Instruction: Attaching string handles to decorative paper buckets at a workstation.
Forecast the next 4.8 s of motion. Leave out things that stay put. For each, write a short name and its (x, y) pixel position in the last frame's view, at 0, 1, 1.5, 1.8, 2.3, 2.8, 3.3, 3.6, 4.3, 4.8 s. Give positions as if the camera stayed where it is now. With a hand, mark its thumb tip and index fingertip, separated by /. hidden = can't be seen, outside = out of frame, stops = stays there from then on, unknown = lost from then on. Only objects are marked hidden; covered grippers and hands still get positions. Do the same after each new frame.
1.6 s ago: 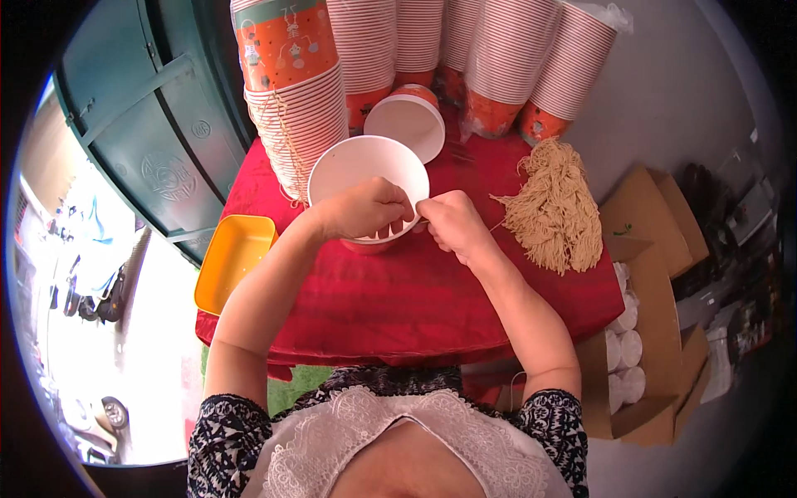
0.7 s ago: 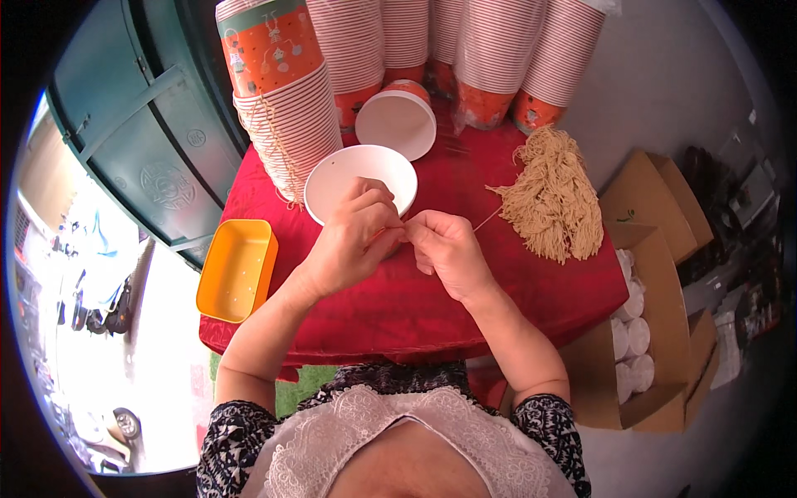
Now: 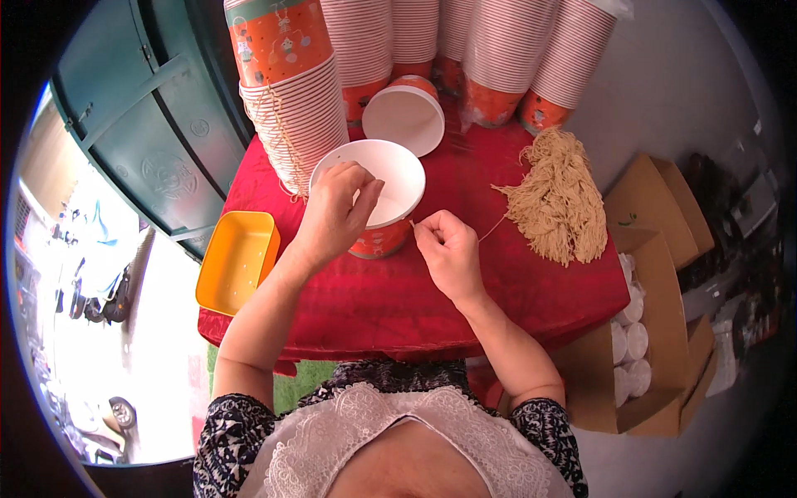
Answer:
orange patterned paper bucket: (371, 198) (365, 198) (374, 199) (373, 193) (357, 182) (362, 192) (365, 193) (370, 190) stops
left hand: (377, 187)/(368, 192) (393, 216)/(403, 215) (404, 234)/(400, 234) (403, 223)/(399, 225) (396, 214)/(388, 221) (400, 219)/(401, 227) (402, 218)/(403, 228) (404, 222)/(406, 230) stops
right hand: (418, 228)/(422, 238) (410, 221)/(412, 229) (429, 209)/(419, 247) (423, 222)/(426, 244) (399, 201)/(403, 214) (405, 212)/(409, 225) (416, 223)/(423, 225) (420, 225)/(420, 226) (418, 221)/(411, 215) (417, 219)/(413, 218)

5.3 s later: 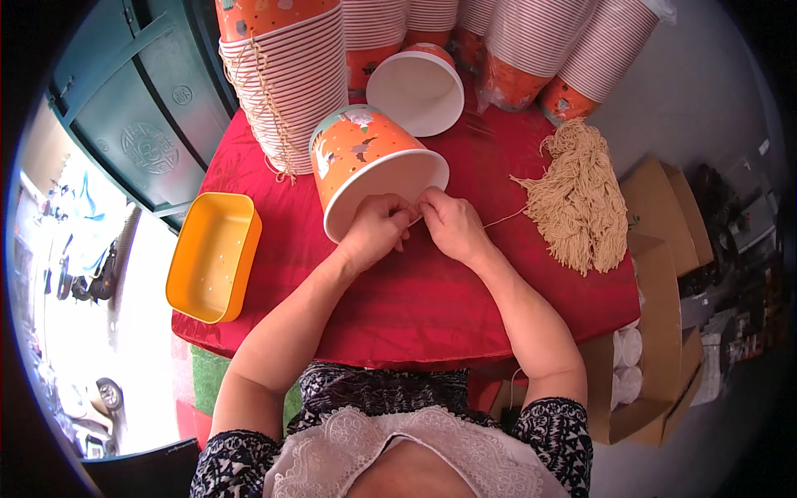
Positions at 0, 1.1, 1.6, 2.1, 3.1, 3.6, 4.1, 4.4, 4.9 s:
single tan string: (493, 223) (490, 224) (513, 215) (500, 212) (503, 228) (462, 259) (499, 231) stops
right hand: (423, 204)/(422, 202) (420, 206)/(418, 204) (435, 215)/(443, 214) (424, 216)/(424, 220) (426, 226)/(432, 224) (432, 215)/(432, 223) (424, 211)/(423, 206) (424, 210)/(427, 207) (419, 218)/(419, 218)

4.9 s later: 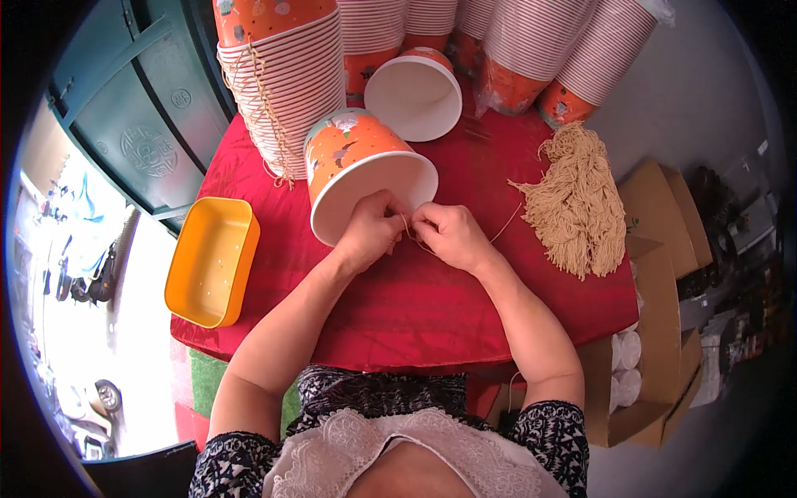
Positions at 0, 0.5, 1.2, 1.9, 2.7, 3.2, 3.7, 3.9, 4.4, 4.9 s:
left hand: (404, 219)/(403, 218) (403, 222)/(402, 218) (397, 216)/(400, 206) (399, 213)/(396, 207) (394, 219)/(392, 218) (391, 216)/(386, 216) (405, 217)/(402, 223) stops
right hand: (416, 223)/(417, 223) (423, 206)/(418, 200) (420, 205)/(412, 191) (420, 205)/(409, 190) (418, 224)/(418, 219) (426, 233)/(424, 228) (424, 234)/(422, 228) (422, 233)/(421, 229) (421, 231)/(419, 239) (421, 226)/(419, 237)

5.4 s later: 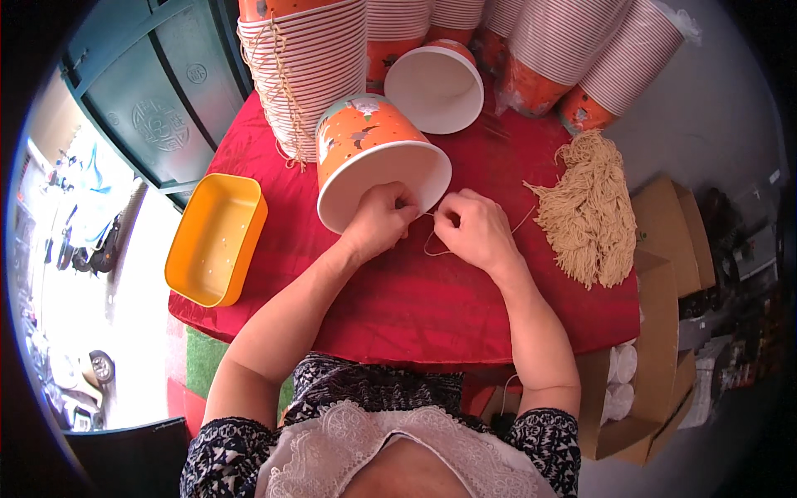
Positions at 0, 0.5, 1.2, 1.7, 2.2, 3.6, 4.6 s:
single tan string: (448, 251) (493, 249) (490, 250) (492, 250) (490, 250) (499, 244) (499, 244)
left hand: (414, 211)/(414, 214) (416, 206)/(414, 211) (407, 198)/(412, 205) (404, 216)/(402, 210) (407, 218)/(406, 214) (404, 216)/(403, 212) (398, 210)/(396, 213)
right hand: (446, 213)/(449, 212) (425, 210)/(426, 203) (422, 209)/(425, 209) (421, 211)/(425, 210) (423, 210)/(427, 206) (422, 217)/(420, 215) (425, 219)/(424, 216)

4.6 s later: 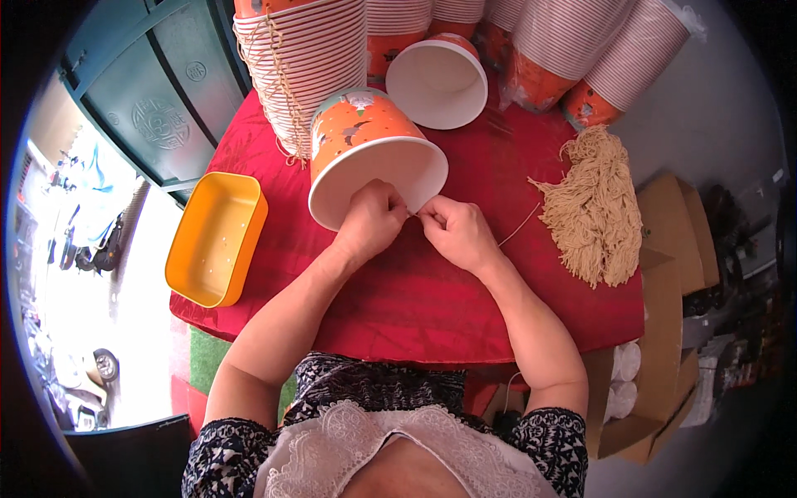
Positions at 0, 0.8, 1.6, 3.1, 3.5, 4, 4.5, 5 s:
orange patterned paper bucket: (375, 157) (373, 159) (381, 155) (357, 213) (343, 231) stops
single tan string: (503, 242) (501, 245) (506, 240) (433, 273) (413, 281) (410, 276) (387, 282) (447, 209)
left hand: (399, 207)/(397, 210) (396, 206)/(392, 203) (407, 210)/(400, 208) (295, 184)/(313, 153) (278, 197)/(271, 172) (415, 340)/(401, 332) (391, 333)/(390, 332) (336, 285)/(330, 287)
right hand: (427, 216)/(426, 213) (430, 230)/(424, 227) (434, 195)/(442, 205) (493, 384)/(478, 380) (551, 375)/(507, 369) (526, 339)/(483, 345) (411, 350)/(409, 325) (518, 252)/(522, 254)

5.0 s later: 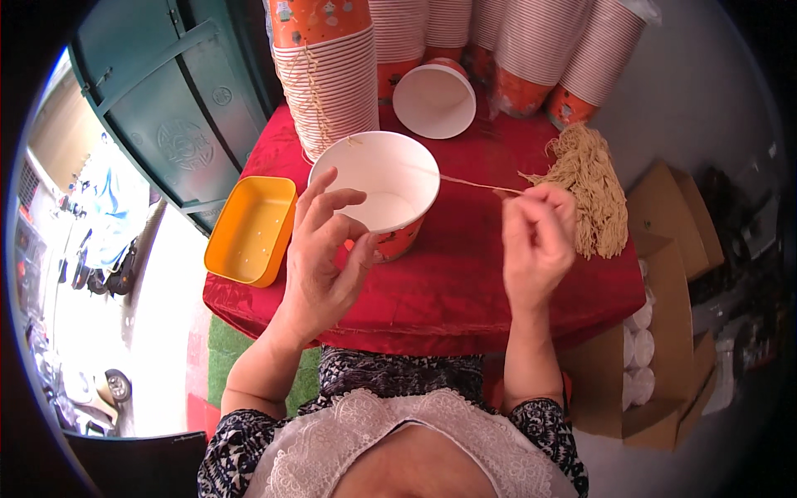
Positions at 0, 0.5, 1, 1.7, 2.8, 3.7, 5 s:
orange patterned paper bucket: (375, 194) (375, 194) (375, 194) (373, 190) (384, 179) (385, 166) (395, 165)
single tan string: (448, 179) (441, 176) (440, 176) (437, 171) (405, 162) hidden (401, 188)
left hand: (368, 239)/(364, 239) (357, 212)/(352, 213) (361, 208)/(355, 207) (399, 221)/(395, 224) (403, 231)/(394, 229) (409, 203)/(403, 204) (421, 198)/(420, 202)
right hand: (506, 207)/(509, 206) (425, 251)/(430, 254) (418, 248)/(424, 254) (409, 239)/(417, 241) (448, 183)/(454, 202) (428, 219)/(439, 218) (437, 201)/(435, 200)

